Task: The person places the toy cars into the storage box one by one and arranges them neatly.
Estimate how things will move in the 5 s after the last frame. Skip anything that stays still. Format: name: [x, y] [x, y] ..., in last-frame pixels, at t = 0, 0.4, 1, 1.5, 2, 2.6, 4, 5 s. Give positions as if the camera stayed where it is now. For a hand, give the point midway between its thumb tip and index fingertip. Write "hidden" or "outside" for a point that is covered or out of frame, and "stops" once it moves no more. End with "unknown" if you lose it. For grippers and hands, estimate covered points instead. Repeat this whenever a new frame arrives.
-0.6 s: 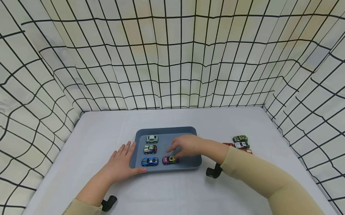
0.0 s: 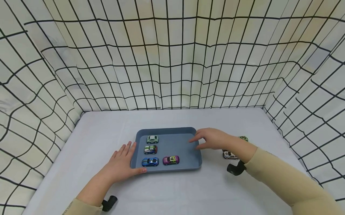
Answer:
red toy car: [229, 147] [229, 147] [229, 147] [227, 147] [227, 147] [227, 147] [209, 138] [177, 143]
right hand: [186, 146] [206, 144] [220, 145] [219, 147] [219, 148] [218, 148] [201, 138] [167, 143]

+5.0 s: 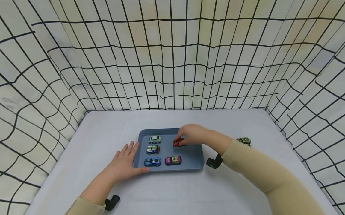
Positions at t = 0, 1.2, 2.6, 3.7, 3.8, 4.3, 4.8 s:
red toy car: [179, 143] [171, 148] stops
right hand: [170, 143] [161, 147] [200, 143] [225, 155] [225, 156] [225, 155] [223, 154]

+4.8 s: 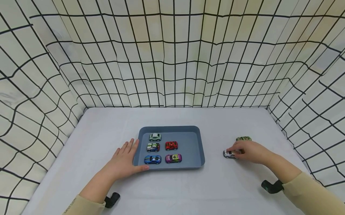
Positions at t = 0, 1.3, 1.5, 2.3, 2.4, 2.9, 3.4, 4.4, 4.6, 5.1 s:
white and pink toy car: [231, 154] [203, 136] [194, 134] [173, 133] [172, 134] [171, 136] stops
right hand: [224, 153] [195, 136] [187, 134] [165, 133] [165, 134] [163, 135] [163, 135] [179, 130] [188, 130] [215, 134]

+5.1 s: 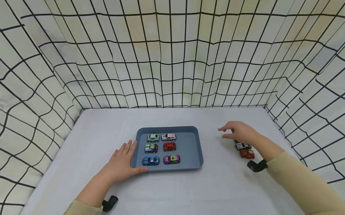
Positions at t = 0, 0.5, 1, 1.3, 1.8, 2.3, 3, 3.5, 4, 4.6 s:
green camouflage toy car: [243, 139] [243, 139] [242, 138] [241, 139] [239, 138] [234, 134] [213, 130] [193, 129] [185, 133] [186, 136]
right hand: [214, 134] [230, 135] [233, 138] [234, 139] [231, 138] [227, 133] [207, 129] [186, 128] [178, 132] [178, 136]

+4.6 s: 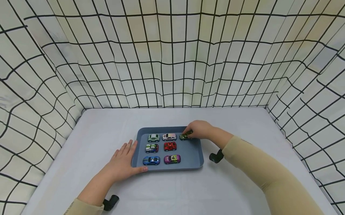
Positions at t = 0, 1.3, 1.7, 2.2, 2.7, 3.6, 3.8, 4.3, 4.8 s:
right hand: [178, 136] [183, 133] [197, 134] [221, 139] [232, 144] [235, 146] [235, 147] [235, 147] [232, 142]

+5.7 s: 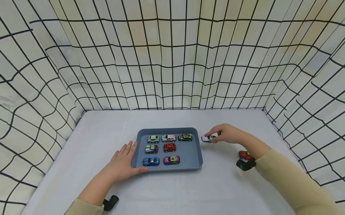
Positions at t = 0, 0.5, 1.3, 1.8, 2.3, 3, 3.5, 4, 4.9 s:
white and black toy police car: [209, 138] [189, 140] [186, 147] stops
right hand: [201, 139] [181, 140] [178, 147] [178, 147] [178, 146] [186, 142] [201, 144] [224, 149] [236, 155]

